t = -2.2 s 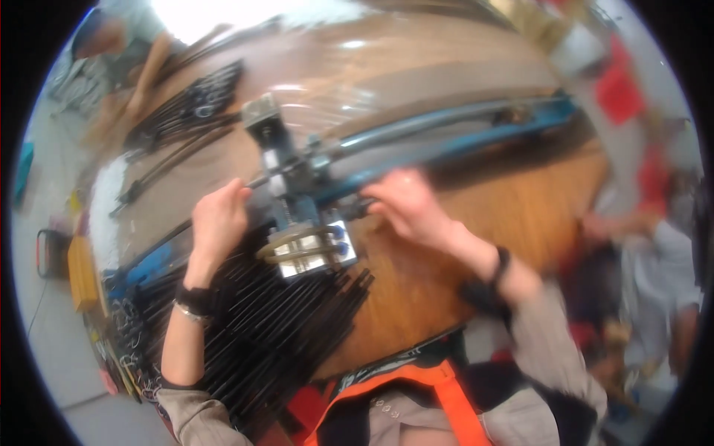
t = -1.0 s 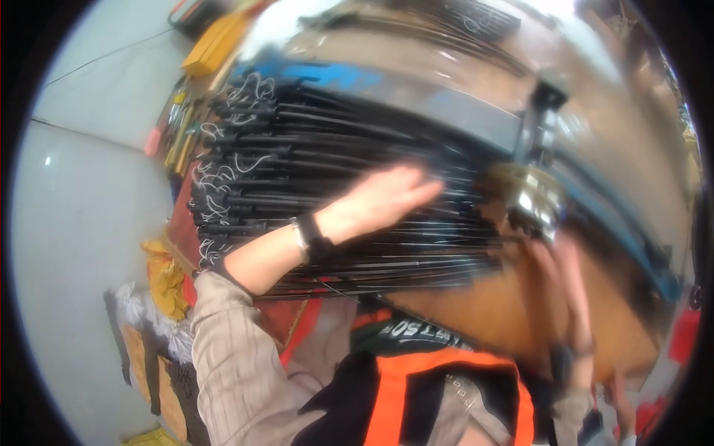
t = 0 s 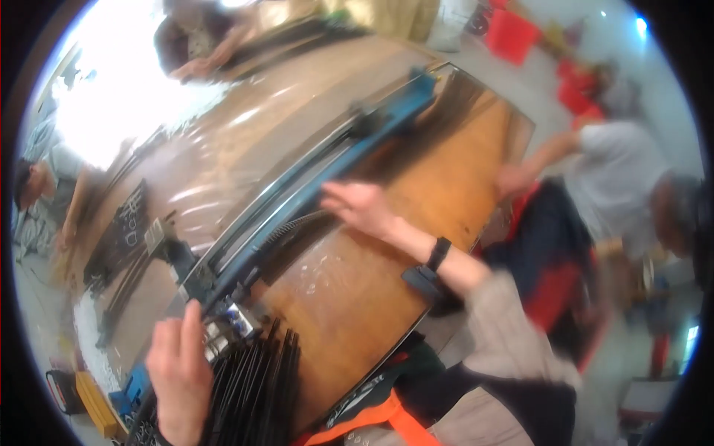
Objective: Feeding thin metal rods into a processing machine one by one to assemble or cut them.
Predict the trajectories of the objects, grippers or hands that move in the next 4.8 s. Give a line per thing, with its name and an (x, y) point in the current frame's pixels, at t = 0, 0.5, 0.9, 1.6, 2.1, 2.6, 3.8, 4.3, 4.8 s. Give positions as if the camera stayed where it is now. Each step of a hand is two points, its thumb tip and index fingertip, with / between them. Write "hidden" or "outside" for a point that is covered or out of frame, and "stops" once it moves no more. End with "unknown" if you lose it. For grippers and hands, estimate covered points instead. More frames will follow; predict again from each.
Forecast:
black metal rod: (201, 318) (178, 308) (182, 330) (104, 360) (125, 402) (141, 369) (183, 291) (181, 291) (136, 318)
long thin coil spring: (307, 220) (288, 231) (268, 261) (175, 221) (92, 251) hidden hidden hidden hidden
left hand: (204, 330)/(201, 296) (191, 302)/(202, 270) (170, 345)/(170, 316) (112, 367)/(104, 354) (128, 410)/(117, 399) (153, 353)/(147, 346) (181, 293)/(181, 300) (177, 296)/(176, 302) (151, 317)/(145, 306)
right hand: (310, 227)/(306, 200) (297, 215)/(293, 199) (276, 261)/(275, 250) (276, 221)/(271, 210) (175, 283)/(174, 279) (304, 155)/(300, 160) (300, 238)/(288, 229) (270, 275)/(259, 267) (313, 263)/(310, 261)

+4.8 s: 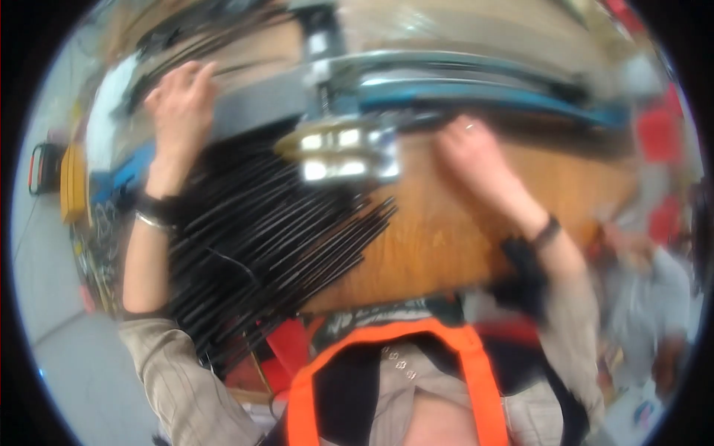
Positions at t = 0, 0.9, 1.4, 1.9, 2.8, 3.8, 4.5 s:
black metal rod: hidden (293, 285) (337, 208) (410, 82) (90, 102) (114, 184) (111, 140)
long thin coil spring: hidden hidden hidden (524, 123) outside hidden hidden
left hand: (212, 89)/(215, 70) (341, 249)/(338, 244) (360, 204)/(384, 180) (405, 97)/(457, 80) (100, 111)/(101, 75) (137, 163)/(133, 149) (154, 110)/(149, 95)
right hand: (448, 153)/(449, 149) (408, 201)/(397, 188) (472, 169)/(487, 135) (528, 115)/(537, 114) (505, 108)/(512, 97) (504, 57)/(497, 59) (530, 68)/(526, 70)

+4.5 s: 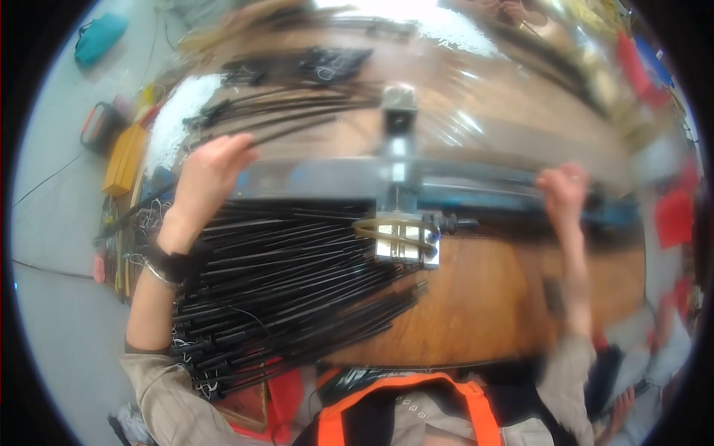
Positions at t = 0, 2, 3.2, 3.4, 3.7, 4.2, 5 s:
black metal rod: (218, 156) (314, 147) hidden hidden hidden hidden hidden
black metal rod: hidden hidden (328, 265) (353, 271) (393, 271) (464, 190) (392, 200)
long thin coil spring: hidden hidden hidden hidden hidden (533, 230) (501, 234)
left hand: (263, 151)/(262, 136) (342, 150)/(335, 149) (360, 274)/(372, 259) (373, 281)/(388, 264) (386, 281)/(413, 263) (467, 203)/(491, 194) (381, 201)/(418, 186)
right hand: (550, 179)/(546, 181) (465, 241)/(468, 234) (441, 277)/(443, 271) (453, 276)/(453, 267) (462, 275)/(477, 253) (540, 226)/(548, 221) (494, 232)/(516, 204)

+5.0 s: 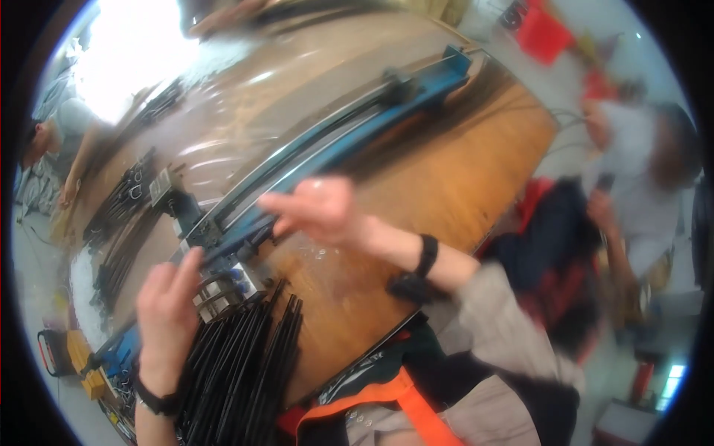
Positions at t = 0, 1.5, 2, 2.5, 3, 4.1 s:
black metal rod: (184, 279) (146, 300) (157, 283) (175, 255) (178, 250) hidden
left hand: (183, 284)/(188, 254) (172, 259)/(168, 264) (180, 250)/(179, 256) (178, 252)/(177, 259) (172, 256)/(170, 261) (261, 347)/(255, 343)
right hand: (282, 225)/(268, 189) (358, 107)/(359, 103) (367, 104)/(366, 101) (316, 203)/(307, 190) (278, 242)/(271, 230) (300, 277)/(299, 265)

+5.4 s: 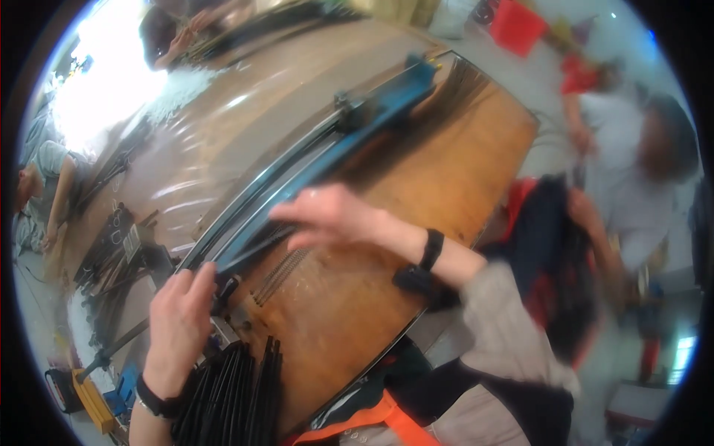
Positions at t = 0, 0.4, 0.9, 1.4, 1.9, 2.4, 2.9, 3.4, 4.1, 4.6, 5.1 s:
black metal rod: (190, 290) (160, 318) (112, 353) (109, 403) (117, 393) (145, 333) (153, 309) (161, 300) hidden hidden hidden
long thin coil spring: (288, 232) (260, 246) (168, 241) (73, 254) (114, 256) hidden hidden hidden hidden hidden hidden
left hand: (197, 295)/(202, 273) (168, 324)/(165, 296) (121, 360)/(112, 340) (113, 412)/(103, 400) (121, 387)/(113, 378) (161, 306)/(158, 310) (158, 303)/(158, 309) (155, 305)/(156, 309) (178, 384)/(168, 378) (278, 399)/(272, 399) (289, 377)/(280, 376)
right hand: (301, 215)/(297, 192) (258, 265)/(240, 233) (255, 229)/(247, 214) (154, 296)/(154, 290) (220, 205)/(219, 208) (322, 131)/(320, 128) (283, 232)/(264, 220) (255, 285)/(243, 276) (290, 269)/(283, 269) (305, 315)/(298, 309) (304, 327)/(288, 324)

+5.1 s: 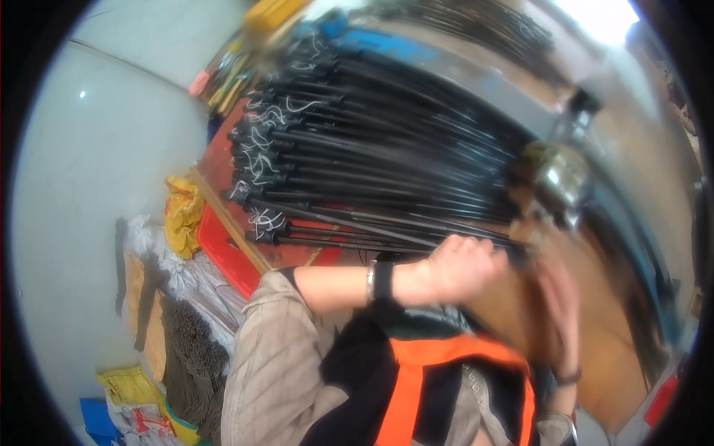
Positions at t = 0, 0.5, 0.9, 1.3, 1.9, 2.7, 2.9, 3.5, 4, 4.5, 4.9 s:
black metal rod: (407, 237) (358, 221) (342, 201) (325, 179) (328, 181) (371, 229) (406, 222) (587, 193) (609, 182) (580, 164) (499, 22)
long thin coil spring: hidden hidden hidden hidden hidden hidden hidden (610, 251) (620, 257) (619, 247) (641, 159)
left hand: (490, 267)/(490, 257) (418, 240)/(432, 227) (400, 206)/(406, 197) (387, 178)/(397, 156) (396, 180)/(406, 159) (421, 232)/(421, 228) (478, 236)/(482, 231) (573, 182)/(610, 194) (602, 182)/(632, 194) (570, 156)/(601, 164) (493, 32)/(514, 20)
right hand: (541, 278)/(542, 262) (541, 264)/(541, 248) (540, 258)/(540, 245) (540, 256)/(539, 245) (539, 255)/(539, 245) (537, 253)/(537, 246) (534, 258)/(537, 250) (612, 266)/(629, 259) (631, 265)/(643, 262) (616, 247)/(637, 239) (629, 244)/(638, 240)

